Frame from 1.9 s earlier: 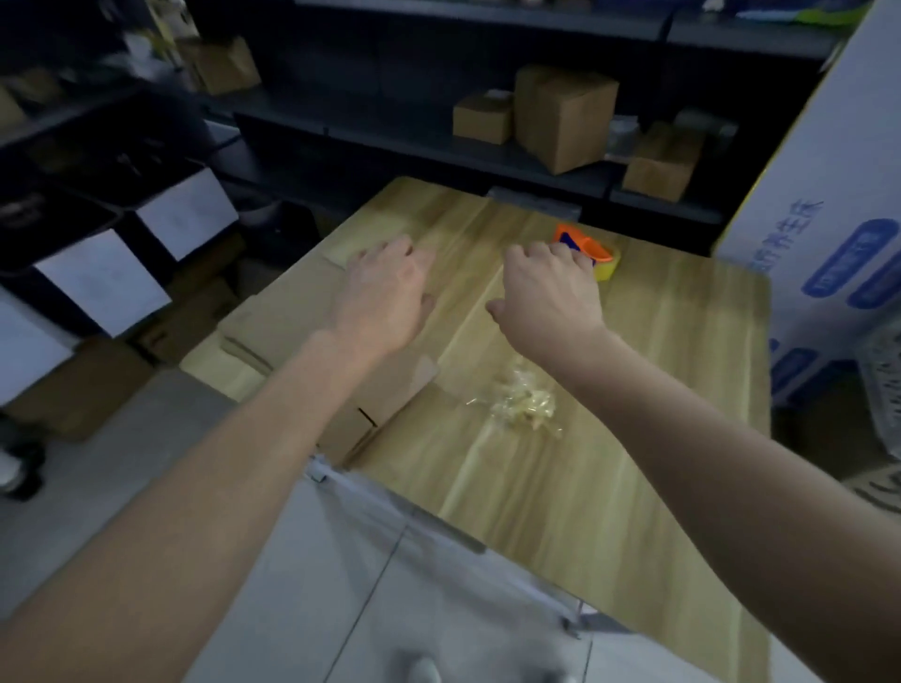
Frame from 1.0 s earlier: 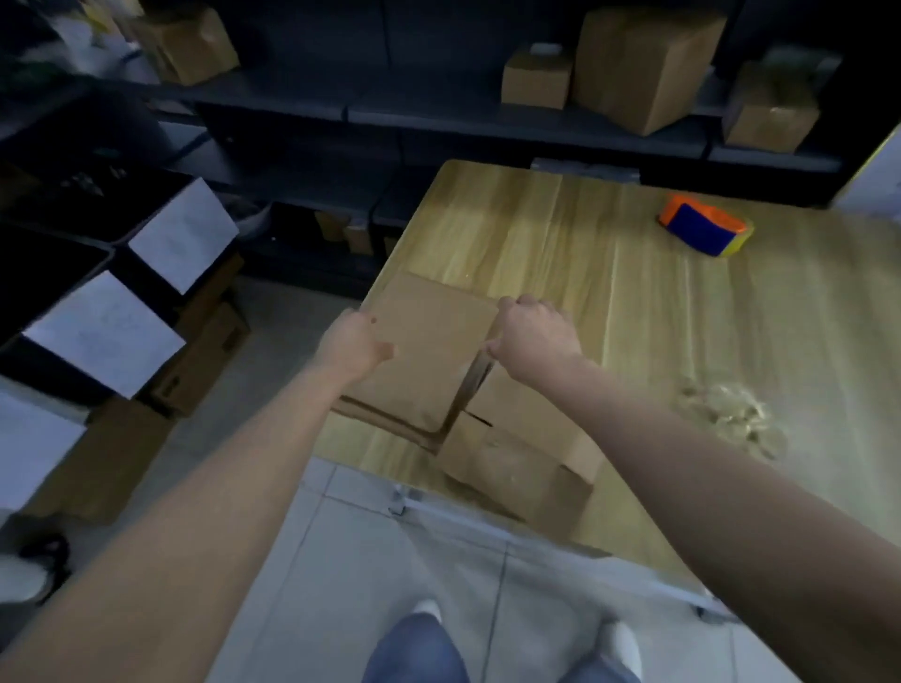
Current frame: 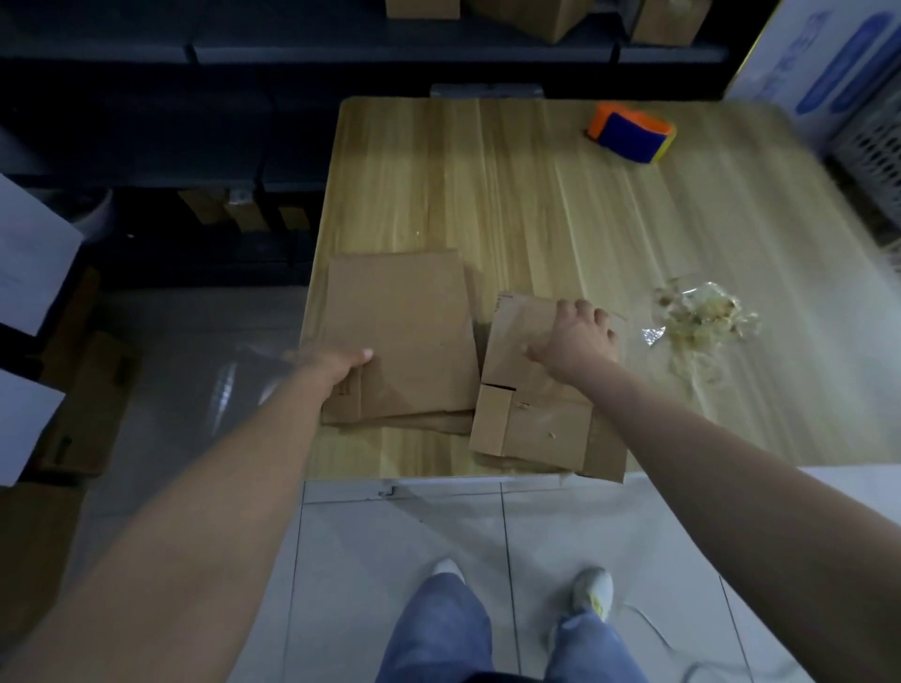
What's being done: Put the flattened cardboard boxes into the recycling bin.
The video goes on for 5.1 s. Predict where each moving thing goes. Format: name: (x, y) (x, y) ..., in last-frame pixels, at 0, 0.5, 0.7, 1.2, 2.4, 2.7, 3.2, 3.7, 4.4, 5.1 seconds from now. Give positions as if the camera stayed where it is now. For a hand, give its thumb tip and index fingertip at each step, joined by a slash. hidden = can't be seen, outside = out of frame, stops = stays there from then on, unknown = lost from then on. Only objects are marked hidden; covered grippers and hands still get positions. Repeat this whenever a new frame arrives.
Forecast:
larger stack of flattened cardboard boxes: (400, 338) (416, 349) (416, 349) (425, 313) outside outside outside outside outside outside
smaller stack of flattened cardboard boxes: (549, 387) (548, 387) (548, 387) (565, 356) outside outside outside outside outside outside
left hand: (373, 352)/(320, 347) (375, 371)/(341, 354) (389, 360)/(357, 353) (390, 297)/(350, 292) outside outside outside outside outside outside
right hand: (524, 341)/(566, 302) (553, 387)/(627, 381) (550, 390)/(594, 400) (596, 345)/(611, 348) outside outside outside outside outside outside

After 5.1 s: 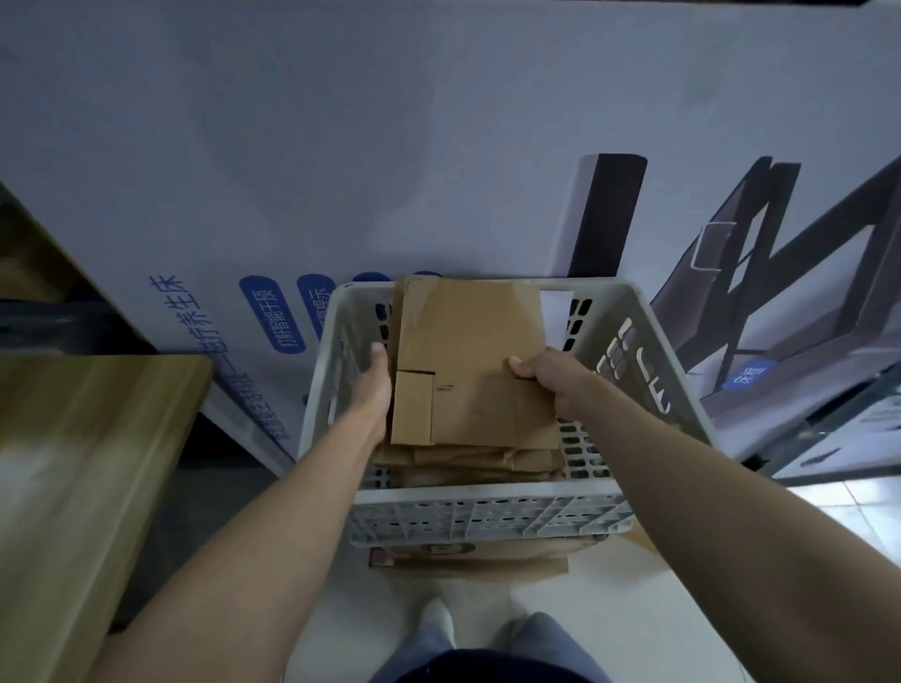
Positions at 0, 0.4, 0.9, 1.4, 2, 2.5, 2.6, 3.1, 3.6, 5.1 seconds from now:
larger stack of flattened cardboard boxes: (401, 453) (448, 464) (409, 365) (398, 365) (380, 393) (457, 455) (471, 471) (474, 478) (465, 465) (440, 472)
smaller stack of flattened cardboard boxes: (472, 366) (486, 369) (491, 367) (473, 387) (465, 394) (477, 395) (485, 406) (488, 418) (476, 410) (444, 410)
left hand: (379, 341)/(399, 365) (434, 355)/(422, 386) (455, 328)/(426, 320) (423, 349)/(410, 346) (399, 369)/(401, 374) (426, 361)/(416, 380) (438, 380)/(424, 396) (445, 398)/(413, 406) (443, 384)/(409, 398) (411, 395)/(384, 406)
right hand: (503, 360)/(517, 361) (511, 359)/(532, 345) (515, 336)/(500, 292) (518, 346)/(555, 309) (511, 350)/(510, 366) (512, 361)/(530, 373) (517, 371)/(531, 377) (514, 380)/(524, 385) (506, 382)/(524, 394) (469, 382)/(493, 396)

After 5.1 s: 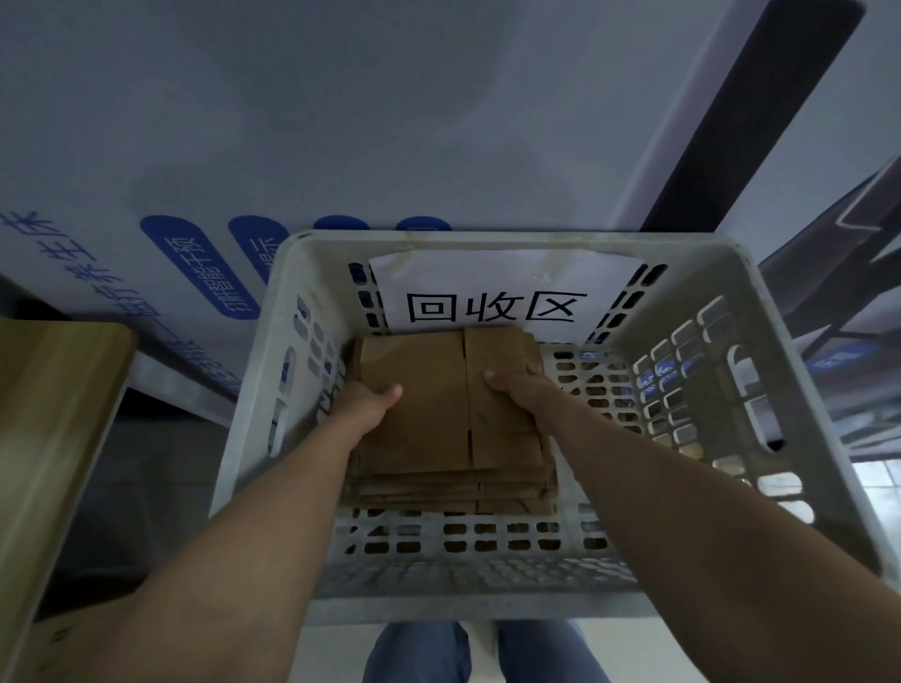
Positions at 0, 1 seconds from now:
left hand: (401, 383)/(368, 391) (403, 365)/(399, 349)
right hand: (479, 371)/(508, 382) (519, 365)/(524, 337)

